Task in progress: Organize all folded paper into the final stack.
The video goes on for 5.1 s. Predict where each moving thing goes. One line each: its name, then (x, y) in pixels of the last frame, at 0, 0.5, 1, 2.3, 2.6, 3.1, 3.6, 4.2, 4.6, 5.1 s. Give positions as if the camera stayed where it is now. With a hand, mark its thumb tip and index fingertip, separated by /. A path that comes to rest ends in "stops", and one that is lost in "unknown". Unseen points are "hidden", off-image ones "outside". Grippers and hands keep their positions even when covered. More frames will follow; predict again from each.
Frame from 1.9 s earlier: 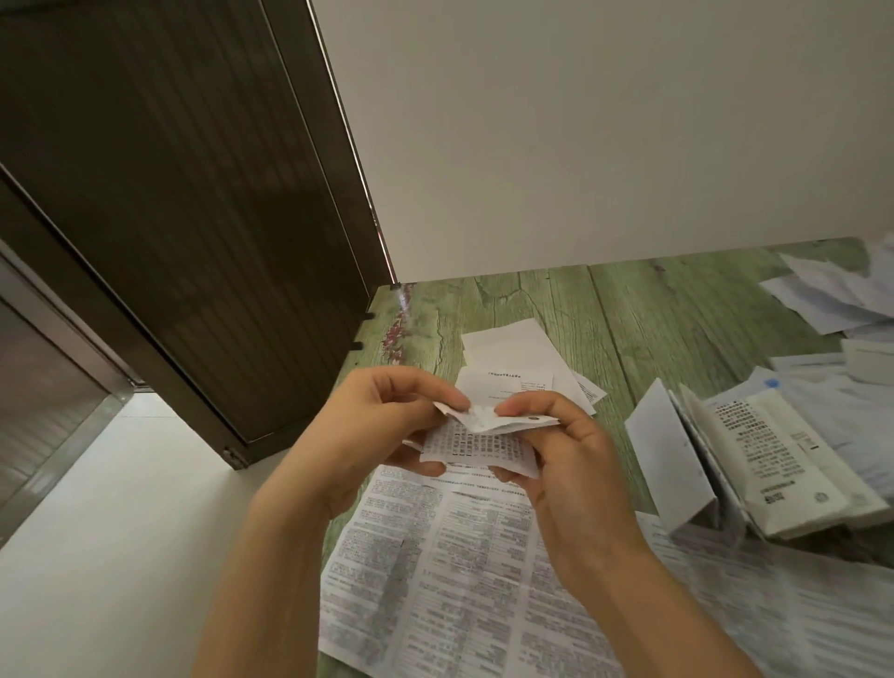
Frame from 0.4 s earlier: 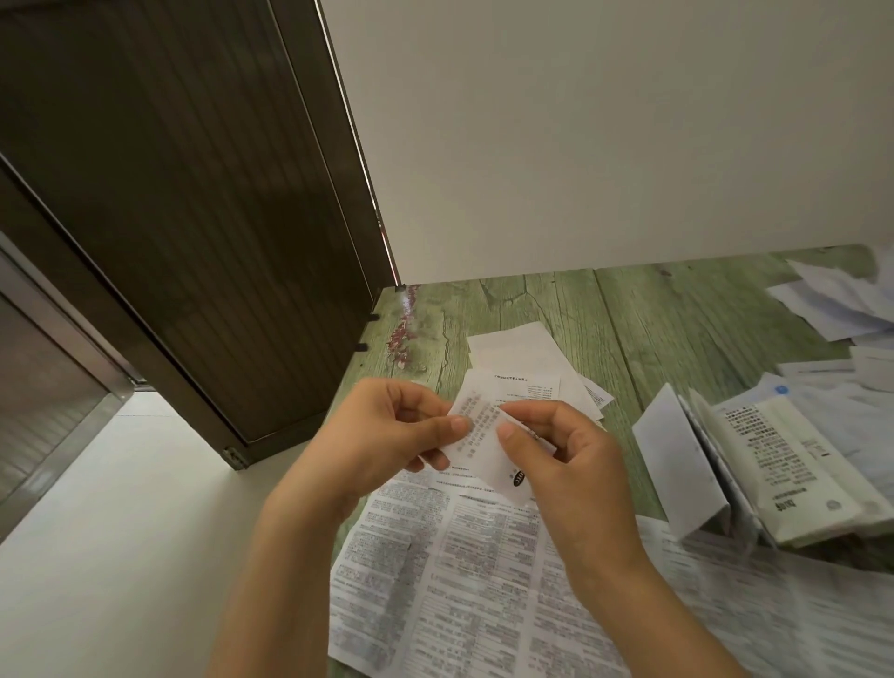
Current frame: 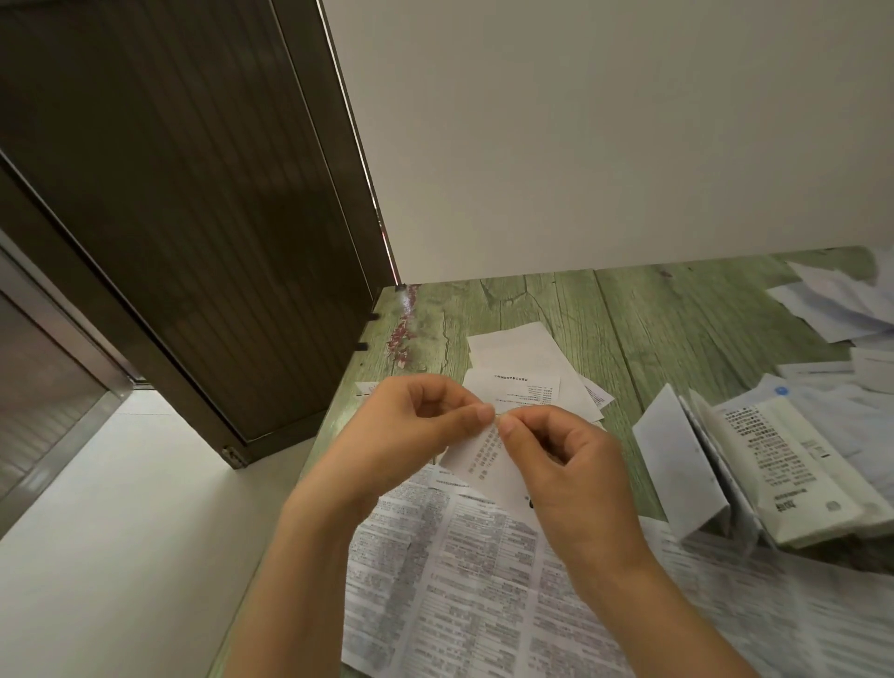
folded white leaflet with black oval logo: (492, 461) (455, 449) (368, 371) (398, 422) (377, 413) (411, 473) (384, 403) (376, 421) (359, 401) (414, 332)
small stack of folded white leaflets: hidden hidden (402, 442) (402, 442) (402, 442) (402, 442) (375, 388) (373, 413) (366, 409) (418, 339)
left hand: (497, 411)/(491, 420) (445, 388)/(437, 400) (318, 363)/(332, 372) (352, 382)/(358, 374) (316, 392)/(324, 377) (378, 472)/(373, 421) (364, 414)/(347, 418) (363, 381)/(361, 388) (320, 370)/(340, 380) (313, 382)/(330, 385)
right hand: (494, 415)/(488, 428) (479, 420)/(484, 451) (493, 417)/(494, 458) (400, 407)/(411, 416) (369, 398)/(369, 404) (380, 479)/(372, 460) (375, 383)/(362, 391) (355, 406)/(356, 413) (351, 383)/(355, 388) (441, 324)/(444, 328)

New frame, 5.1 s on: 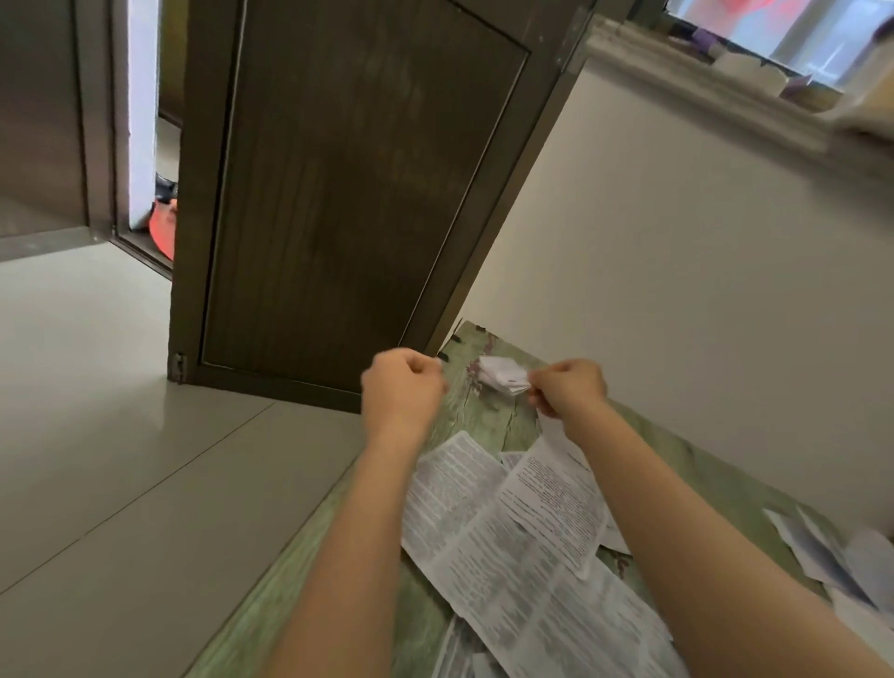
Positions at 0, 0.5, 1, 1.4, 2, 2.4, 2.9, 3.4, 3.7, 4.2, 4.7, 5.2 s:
white leaflet with bold heading: (555, 499) (555, 499) (555, 499) (602, 514) (563, 606) (557, 650) (617, 646) outside (632, 622) (603, 612) (586, 668) (517, 585)
left hand: (438, 361)/(449, 373) (472, 410)/(477, 414) (472, 537)/(471, 481) (604, 576)/(549, 486) (536, 565)/(539, 585) (499, 525)/(530, 576) (581, 587)/(550, 626) (636, 624)/(624, 620) (597, 626)/(608, 627) (583, 599)/(606, 601) (593, 607)/(603, 644) (504, 538)/(533, 581)
right hand: (532, 381)/(532, 386) (593, 421)/(581, 401) (545, 529)/(550, 496) (628, 529)/(631, 523) (677, 601)/(578, 556) (600, 633)/(601, 622) (711, 585)/(611, 596) (613, 676)/(586, 667) (648, 595)/(615, 580) (618, 622)/(596, 586) (621, 648)/outside (621, 608)/(623, 616)

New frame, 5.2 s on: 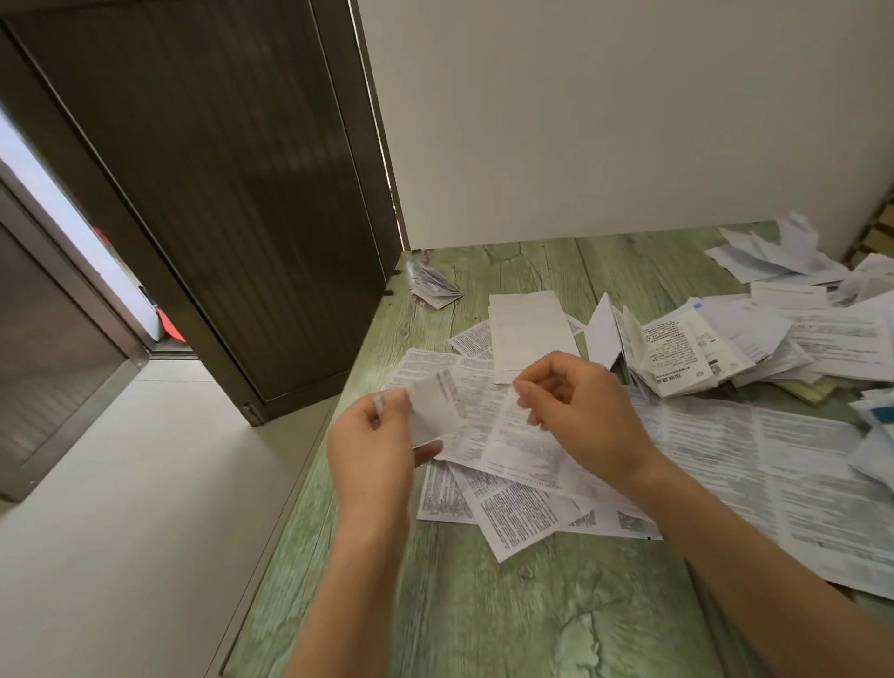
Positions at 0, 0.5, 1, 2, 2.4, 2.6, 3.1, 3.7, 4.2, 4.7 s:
white leaflet with bold heading: (429, 408) (452, 421) (445, 418) hidden hidden (453, 430) hidden hidden (421, 444) (418, 427)
yellow leaflet with red border: (531, 330) (531, 330) (517, 322) (525, 424) (533, 406) (535, 423) (513, 437) (486, 421) (436, 494) (418, 468)
yellow leaflet with red border: hidden hidden (530, 340) (530, 340) (530, 340) (530, 340) (530, 340) (530, 340) (530, 340) (506, 326)
left hand: (406, 388)/(431, 401) (418, 415)/(431, 392) (413, 420)/(446, 399) (498, 395)/(510, 405) (471, 404)/(485, 410) (444, 377)/(479, 401) (487, 391)/(503, 396) (480, 367)/(502, 396) (403, 403)/(445, 398) (388, 400)/(354, 358)
right hand: (515, 386)/(513, 390) (521, 366)/(505, 329) (529, 329)/(525, 346) (513, 393)/(522, 377) (537, 389)/(525, 391) (550, 408)/(526, 416) (509, 415)/(495, 406) (499, 411)/(503, 414) (489, 384)/(498, 320) (521, 347)/(506, 332)

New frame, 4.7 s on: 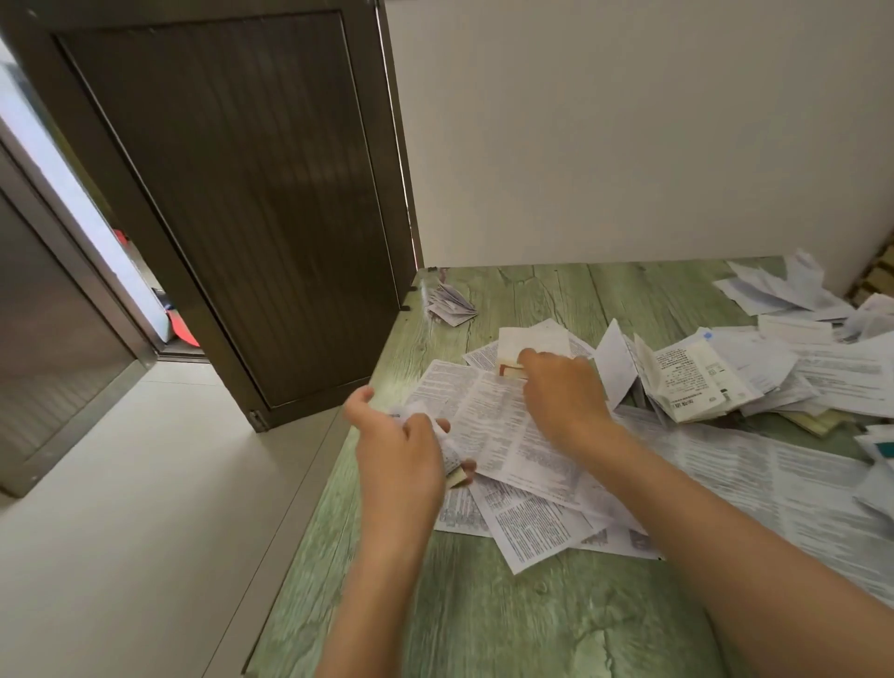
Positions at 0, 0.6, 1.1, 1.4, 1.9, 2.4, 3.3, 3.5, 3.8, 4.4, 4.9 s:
white leaflet with bold heading: (440, 440) (481, 469) (475, 480) (471, 488) (466, 494) (475, 504) (479, 567) (492, 572) (466, 535) (469, 552) (501, 484)
yellow leaflet with red border: (455, 478) (483, 495) (481, 501) (479, 505) (474, 514) (478, 523) (467, 584) (478, 589) (452, 564) (446, 581) (497, 516)
yellow leaflet with red border: (532, 348) (526, 426) (563, 439) (572, 433) (557, 438) (570, 461) (603, 550) (605, 556) (621, 531) (612, 559) (586, 438)
left hand: (413, 413)/(381, 371) (476, 409)/(510, 427) (503, 408)/(516, 417) (499, 412)/(514, 423) (481, 420)/(503, 435) (500, 427)/(510, 447) (545, 499)/(528, 519) (565, 513)/(548, 530) (531, 476)/(533, 496) (529, 486)/(525, 519) (519, 417)/(526, 441)
right hand: (537, 367)/(522, 352) (522, 413)/(507, 399) (528, 410)/(533, 390) (536, 401)/(537, 408) (531, 406)/(547, 421) (527, 421)/(539, 423) (533, 467)/(518, 443) (526, 497)/(536, 493) (536, 464)/(546, 464) (530, 500)/(519, 474) (560, 393)/(549, 393)

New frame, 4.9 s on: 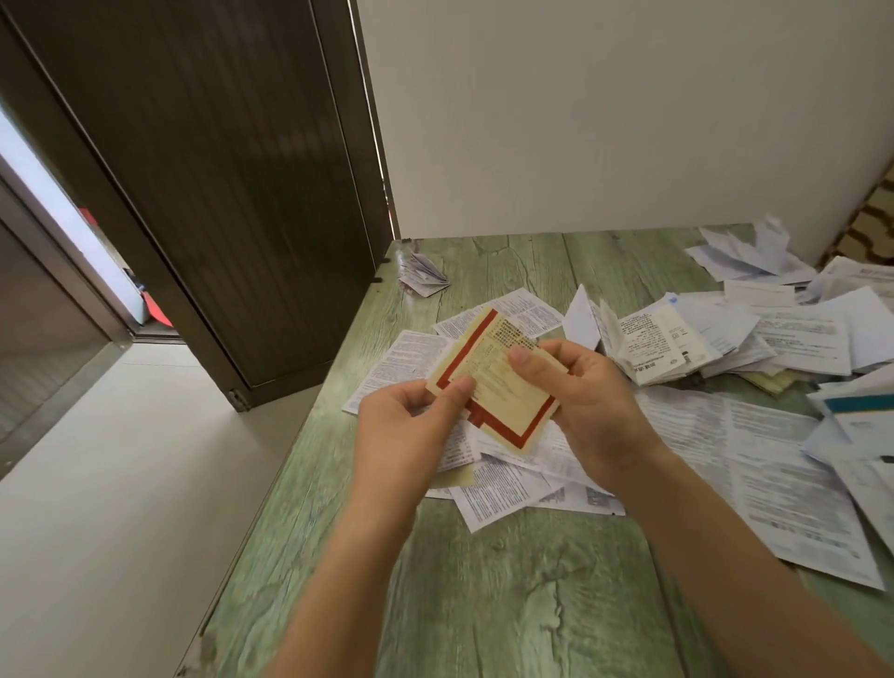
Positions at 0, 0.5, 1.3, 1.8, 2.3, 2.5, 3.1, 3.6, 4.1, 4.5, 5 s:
white leaflet with bold heading: (457, 446) (432, 469) hidden hidden (415, 455) (449, 462) (435, 448) (448, 474) (427, 404) (448, 403) (456, 395)
yellow leaflet with red border: (453, 477) (424, 497) hidden hidden (412, 478) (439, 488) (441, 486) (442, 498) (450, 449) (479, 429) (438, 412)
yellow leaflet with red border: (497, 379) (495, 416) (500, 491) (444, 458) (492, 434) (492, 390) (494, 408) (489, 415) (510, 368) (454, 370) (419, 366)
left hand: (475, 379)/(483, 404) (463, 391)/(451, 430) (485, 402)/(481, 425) (419, 382)/(421, 398) (437, 353)/(454, 411) (482, 376)/(481, 417) (436, 367)/(484, 414) (469, 396)/(482, 416) (433, 399)/(396, 323) (447, 397)/(389, 336) (463, 377)/(411, 352)
right hand: (514, 354)/(507, 356) (491, 394)/(499, 395) (476, 434)/(484, 439) (480, 430)/(477, 442) (492, 408)/(493, 419) (506, 366)/(503, 376) (514, 396)/(512, 393) (496, 374)/(483, 390) (521, 348)/(522, 360) (469, 402)/(457, 380) (469, 387)/(458, 361)

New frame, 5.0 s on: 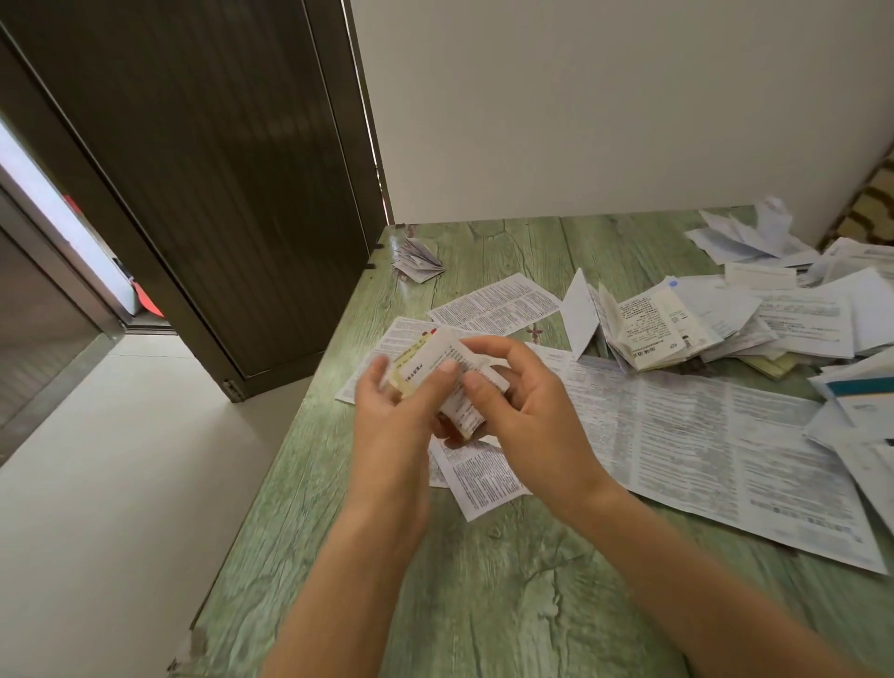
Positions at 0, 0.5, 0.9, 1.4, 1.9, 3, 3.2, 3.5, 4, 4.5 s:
white leaflet with bold heading: (450, 382) (427, 409) (365, 407) (385, 406) (385, 391) (415, 432) (414, 442) (412, 458) (397, 461) (395, 461)
yellow leaflet with red border: (432, 399) (390, 382) (384, 433) (400, 434) (401, 413) hidden hidden hidden hidden (401, 467)
small white leaflet with dense print: (496, 306) (496, 306) (496, 306) (478, 310) (489, 296) (445, 370) (439, 374) (441, 382) (426, 388) (427, 390)
left hand: (457, 363)/(403, 339) (417, 392)/(412, 362) (347, 394)/(343, 364) (364, 405)/(372, 378) (357, 393)/(332, 345) (398, 336)/(446, 383) (433, 371)/(443, 387) (423, 377)/(435, 400) (401, 382)/(422, 399) (412, 384)/(424, 385)
right hand: (463, 373)/(452, 346) (435, 404)/(430, 387) (455, 389)/(465, 338) (454, 341)/(461, 324) (481, 307)/(499, 309) (446, 357)/(449, 356) (455, 344)/(442, 356) (445, 361)/(455, 374) (446, 378)/(424, 378) (440, 378)/(436, 392)

